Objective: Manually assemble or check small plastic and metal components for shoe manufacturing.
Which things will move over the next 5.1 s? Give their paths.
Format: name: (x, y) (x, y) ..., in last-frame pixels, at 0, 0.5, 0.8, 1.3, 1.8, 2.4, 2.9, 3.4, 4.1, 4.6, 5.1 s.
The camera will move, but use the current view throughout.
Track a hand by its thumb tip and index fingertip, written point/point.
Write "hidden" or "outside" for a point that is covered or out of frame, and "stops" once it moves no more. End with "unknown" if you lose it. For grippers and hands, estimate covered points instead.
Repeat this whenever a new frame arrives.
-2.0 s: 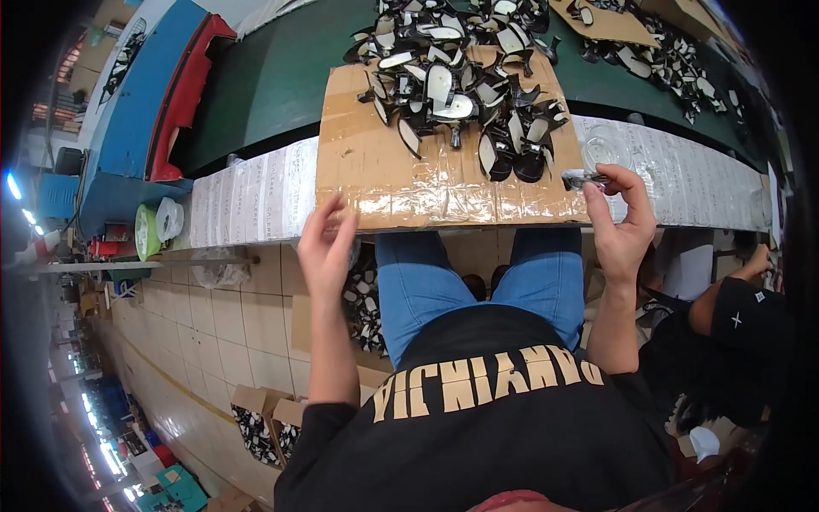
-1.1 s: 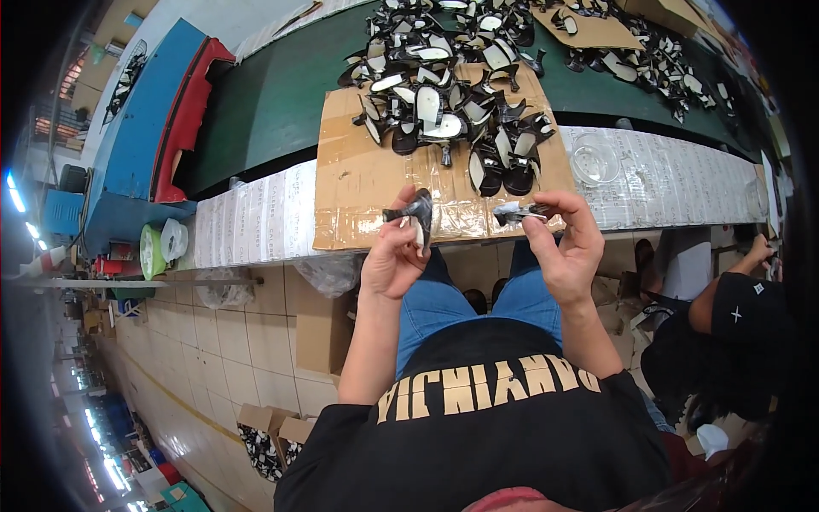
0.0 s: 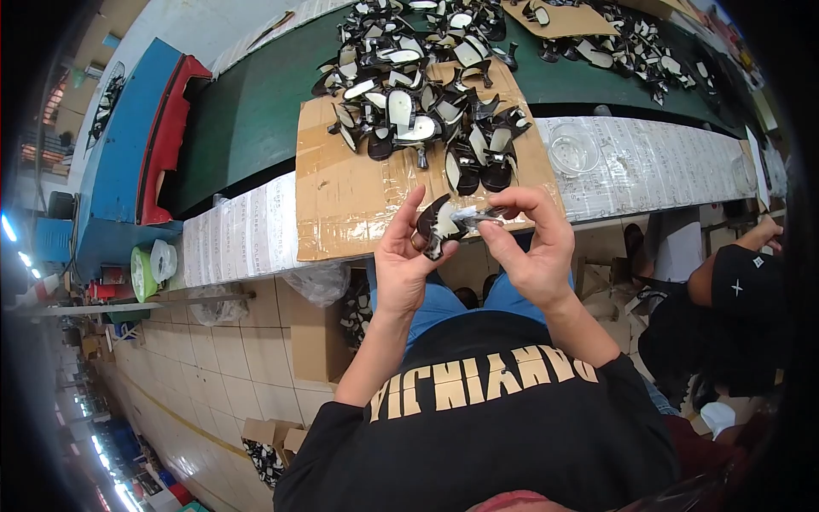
small metal tool with white cloth tip: (479, 215) (459, 237) (471, 250) (471, 225) (485, 212) (486, 229) (572, 175) (581, 158) (537, 200) (483, 215) (472, 222)
black and white shoe heel: (438, 224) (440, 230) (441, 227) (450, 239) (459, 238) (457, 234) (349, 286) hidden hidden hidden hidden
black and white shoe heel: (453, 170) (453, 170) (453, 170) (453, 170) (453, 170) (453, 170) (453, 170) (453, 170) (430, 192) (438, 226) (448, 224)
left hand: (454, 241)/(427, 194) (447, 246)/(430, 207) (448, 246)/(425, 204) (458, 262)/(447, 217) (456, 260)/(450, 217) (461, 258)/(448, 212) (346, 309)/(333, 268) (378, 249)/(368, 232) (422, 191)/(419, 170) (434, 228)/(425, 209) (451, 251)/(426, 206)
right hand: (485, 227)/(496, 203) (468, 253)/(476, 229) (484, 265)/(490, 238) (479, 242)/(487, 218) (493, 224)/(502, 202) (494, 245)/(504, 225) (572, 186)/(586, 170) (583, 165)/(594, 148) (545, 208)/(554, 189) (490, 223)/(496, 204) (483, 237)/(495, 217)

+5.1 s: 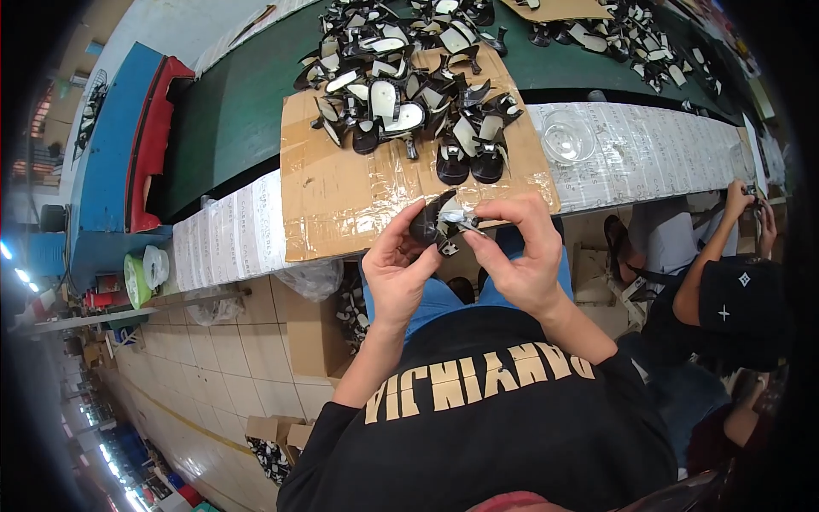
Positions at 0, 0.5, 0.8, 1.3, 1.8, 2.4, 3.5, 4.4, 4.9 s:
small metal tool with white cloth tip: (462, 219) (471, 251) (465, 233) (483, 201) (471, 231) (515, 197) (597, 138) (572, 130) (555, 140)
black and white shoe heel: (438, 220) (439, 227) (443, 235) (444, 238) (439, 231) (401, 245) hidden hidden hidden
black and white shoe heel: (452, 165) (452, 165) (452, 165) (452, 165) (452, 165) (452, 165) (434, 166) (375, 185) (422, 198)
left hand: (441, 248)/(414, 201) (434, 250)/(416, 206) (445, 259)/(427, 215) (440, 263)/(424, 221) (440, 259)/(420, 213) (394, 277)/(377, 231) (432, 173)/(421, 165) (367, 196)/(358, 185) (429, 219)/(404, 174)
right hand: (474, 235)/(486, 213) (487, 265)/(498, 239) (476, 243)/(486, 222) (491, 214)/(502, 193) (477, 242)/(488, 219) (519, 205)/(529, 183) (599, 143)/(609, 125) (568, 137)/(573, 126) (563, 143)/(568, 130)

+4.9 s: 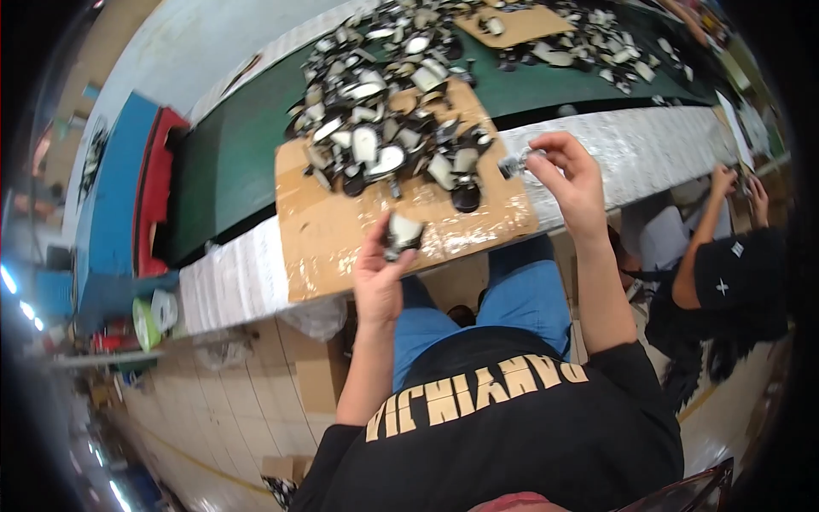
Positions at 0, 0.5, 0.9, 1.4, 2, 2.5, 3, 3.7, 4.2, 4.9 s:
small metal tool with white cloth tip: (518, 163) (431, 253) (451, 263) (439, 250) (454, 218) (443, 252) (472, 210) (508, 193) (562, 202) (559, 212)
black and white shoe heel: (403, 234) (408, 258) (414, 258) (418, 265) (423, 264) (417, 256) (408, 262) hidden hidden hidden
black and white shoe heel: (393, 184) (393, 184) (393, 184) (393, 184) (393, 184) (393, 184) (393, 184) (393, 184) (377, 200) (353, 224)
left hand: (413, 253)/(387, 214) (433, 272)/(404, 232) (434, 274)/(407, 231) (430, 285)/(416, 238) (432, 285)/(417, 242) (434, 283)/(409, 236) (417, 290)/(395, 244) (365, 238)/(350, 215) (343, 204)/(343, 193) (386, 208)/(391, 193)
right hand: (526, 165)/(529, 151) (447, 266)/(451, 242) (467, 272)/(473, 245) (451, 261)/(457, 238) (466, 231)/(472, 208) (454, 265)/(456, 243) (482, 222)/(487, 200) (515, 202)/(527, 181) (555, 208)/(565, 192) (553, 226)/(568, 209)

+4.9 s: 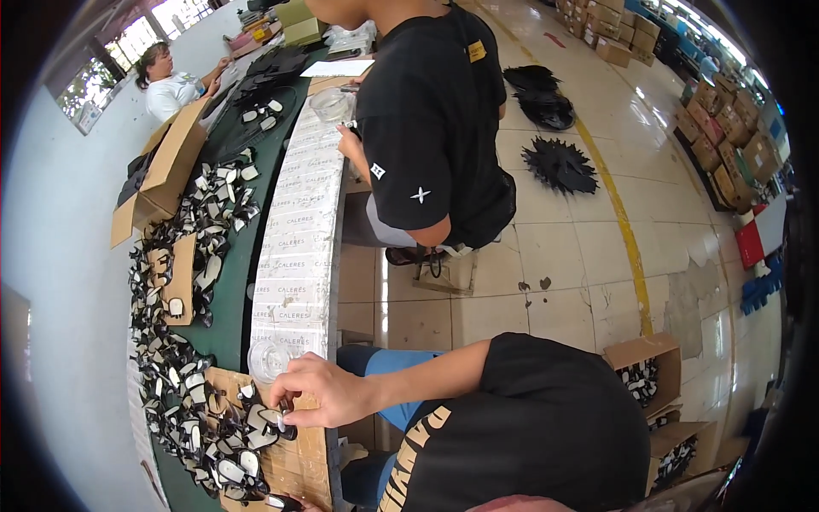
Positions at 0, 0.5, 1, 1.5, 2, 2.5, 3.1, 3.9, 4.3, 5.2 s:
small metal tool with white cloth tip: (282, 413) (282, 431) (292, 458) (303, 484) (302, 482) (296, 474) (293, 467) (296, 459) (290, 440) (303, 451)
black and white shoe heel: (284, 503) (294, 500) (288, 484) (293, 492) (296, 494) (301, 496) (302, 493) (301, 496) outside hidden
left hand: (278, 481)/(269, 472) (292, 486)/(286, 479) (317, 483)/(294, 469) (321, 492)/(298, 479) (326, 493)/(304, 480) (332, 490)/(307, 481) (329, 495)/(310, 482) (324, 499)/(307, 484) outside outside/(271, 511)
right hand: (291, 421)/(281, 406) (292, 437)/(281, 424) (305, 453)/(286, 445) (317, 478)/(296, 475) (313, 475)/(293, 469) (309, 470)/(290, 464) (303, 463)/(286, 456) (306, 456)/(289, 452) (297, 437)/(280, 431) (311, 447)/(294, 441)

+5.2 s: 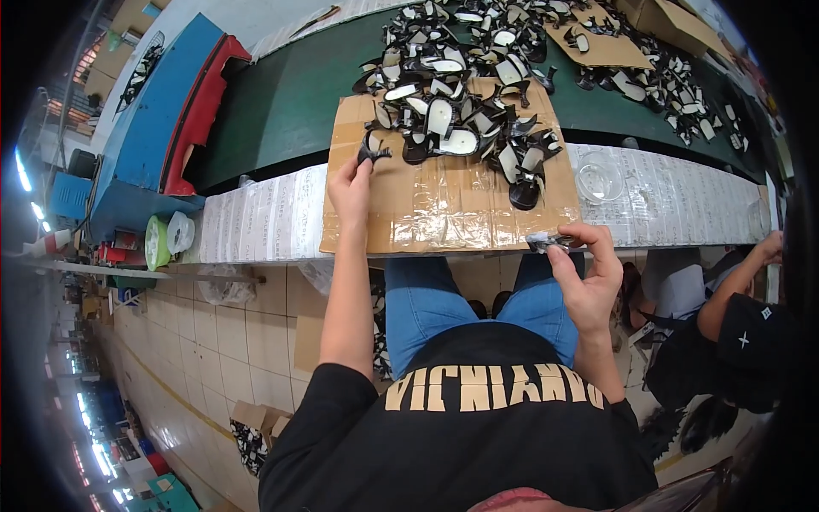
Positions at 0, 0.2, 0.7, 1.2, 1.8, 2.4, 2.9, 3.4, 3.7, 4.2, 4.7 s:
small metal tool with white cloth tip: (548, 241) (511, 236) (474, 249) (490, 244) (492, 228) (492, 245) (503, 234) (548, 211) (536, 221) (513, 241) (457, 250)
black and white shoe heel: (371, 151) (407, 199) (458, 242) (459, 238) (470, 247) (463, 246) (463, 244) hidden hidden hidden hidden
black and white shoe heel: (415, 150) (415, 150) (415, 150) (415, 150) (415, 150) (415, 150) (415, 150) (415, 150) (415, 150) (412, 183) (443, 247)
left hand: (368, 163)/(366, 159) (386, 209)/(395, 195) (435, 253)/(447, 235) (437, 249)/(447, 234) (450, 264)/(455, 245) (441, 259)/(452, 244) (434, 254)/(447, 245) (337, 291)/(334, 282) (396, 181)/(386, 171) (418, 200)/(413, 191) (455, 263)/(439, 221)
right hand: (554, 252)/(565, 232) (521, 250)/(530, 226) (487, 265)/(497, 242) (502, 259)/(513, 234) (502, 244)/(512, 223) (501, 260)/(512, 238) (507, 247)/(517, 227) (554, 222)/(564, 202) (542, 232)/(552, 213) (521, 253)/(529, 230) (474, 265)/(476, 243)

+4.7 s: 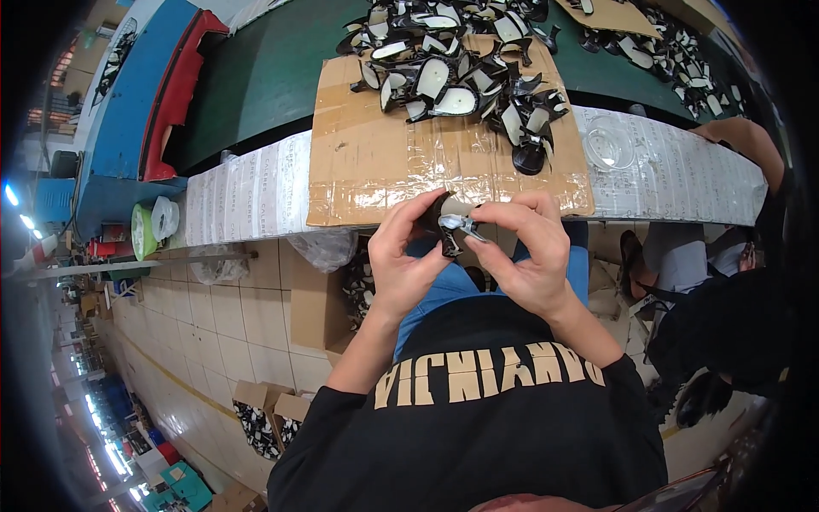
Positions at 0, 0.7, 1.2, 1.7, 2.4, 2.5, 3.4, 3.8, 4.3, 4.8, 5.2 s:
small metal tool with white cloth tip: (459, 224) (468, 223) (474, 203) (501, 179) (484, 217) (477, 223) (530, 180) (541, 184) (555, 204) (491, 198) (464, 211)
black and white shoe heel: (444, 220) (451, 227) (444, 248) (396, 235) (413, 221) (428, 219) (353, 247) hidden hidden hidden hidden
black and white shoe heel: (433, 78) (433, 78) (433, 78) (433, 78) (433, 78) (433, 78) (433, 78) (433, 78) (427, 76) (419, 171) (442, 211)
left hand: (457, 237)/(438, 191) (461, 251)/(450, 196) (447, 260)/(444, 210) (429, 246)/(407, 190) (442, 243)/(414, 194) (451, 243)/(425, 193) (364, 270)/(349, 228) (388, 190)/(376, 167) (436, 94)/(418, 69) (418, 194)/(409, 173) (456, 229)/(432, 180)
right hand: (479, 240)/(482, 217) (483, 239)/(488, 214) (490, 215)/(497, 191) (520, 185)/(518, 162) (492, 230)/(502, 202) (491, 238)/(499, 210) (537, 194)/(548, 171) (549, 197)/(559, 174) (557, 218)/(573, 196) (498, 208)/(509, 185) (477, 231)/(487, 206)

